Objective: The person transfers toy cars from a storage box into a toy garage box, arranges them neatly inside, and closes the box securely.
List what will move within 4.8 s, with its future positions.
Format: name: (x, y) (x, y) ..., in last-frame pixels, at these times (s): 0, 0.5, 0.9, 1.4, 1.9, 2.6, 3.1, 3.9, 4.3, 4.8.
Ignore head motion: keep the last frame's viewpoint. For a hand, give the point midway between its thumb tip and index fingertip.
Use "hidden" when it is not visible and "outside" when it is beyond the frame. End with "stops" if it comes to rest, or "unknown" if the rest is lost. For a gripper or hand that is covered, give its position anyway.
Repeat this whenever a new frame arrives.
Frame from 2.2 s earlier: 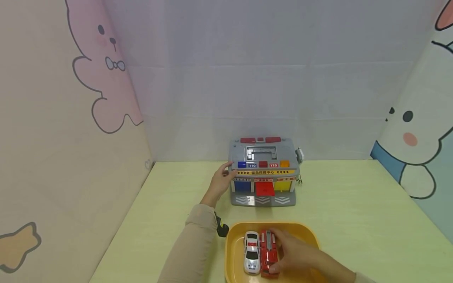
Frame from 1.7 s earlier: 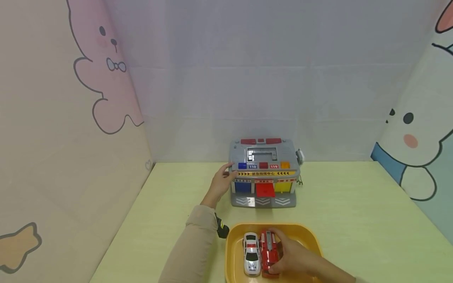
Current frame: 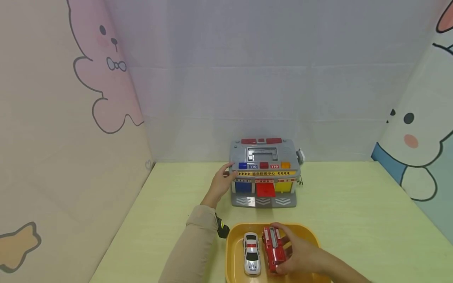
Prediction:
red toy fire truck: (274, 249) (282, 234) (286, 226) (287, 218) (287, 211) (284, 206) (282, 205) (276, 206) (271, 208) (268, 209)
right hand: (271, 245) (280, 229) (285, 220) (287, 211) (286, 205) (282, 199) (279, 199) (273, 199) (269, 201) (267, 199)

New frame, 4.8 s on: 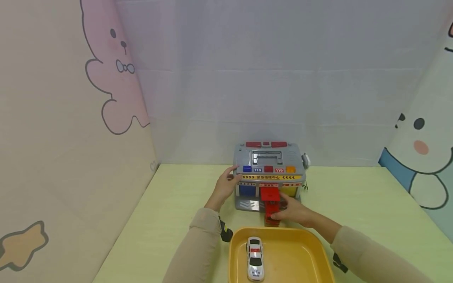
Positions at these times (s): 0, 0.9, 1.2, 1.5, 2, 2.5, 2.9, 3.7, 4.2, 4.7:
red toy fire truck: (273, 213) (271, 208) (269, 208) (269, 207) (267, 205) hidden hidden hidden hidden hidden
right hand: (271, 203) (269, 200) (270, 201) (271, 203) (270, 206) (271, 203) (270, 205) (276, 199) (278, 190) (276, 184)

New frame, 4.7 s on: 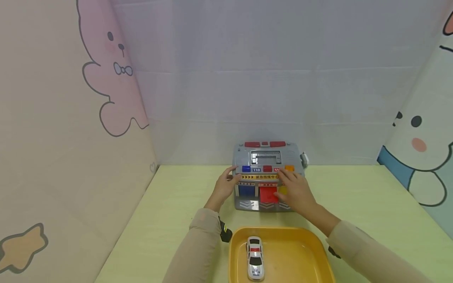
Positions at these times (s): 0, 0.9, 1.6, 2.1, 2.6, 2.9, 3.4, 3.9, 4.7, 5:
right hand: (275, 183) (272, 181) (272, 180) (272, 181) (275, 180) (278, 178) (283, 176) (288, 174) (292, 169) (293, 169)

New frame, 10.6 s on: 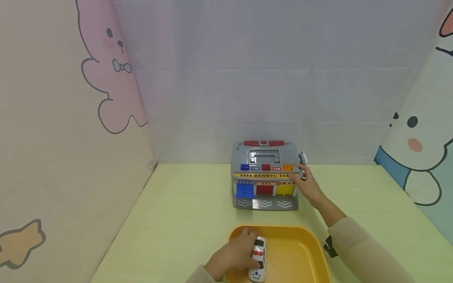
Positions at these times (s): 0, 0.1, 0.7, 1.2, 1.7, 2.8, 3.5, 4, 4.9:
white toy police car: (258, 259) (259, 258) (260, 258) (260, 253) (254, 241) (244, 223) (243, 211) (244, 209) (245, 206)
left hand: (259, 252) (260, 251) (263, 251) (261, 245) (253, 233) (243, 215) (240, 204) (241, 201) (239, 196)

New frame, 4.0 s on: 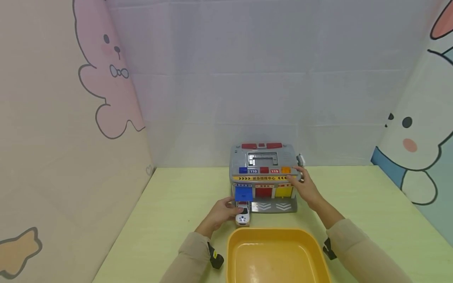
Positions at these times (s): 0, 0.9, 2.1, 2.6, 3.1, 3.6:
left hand: (240, 204) (238, 199) (237, 199) (234, 196) (232, 193) (230, 190)

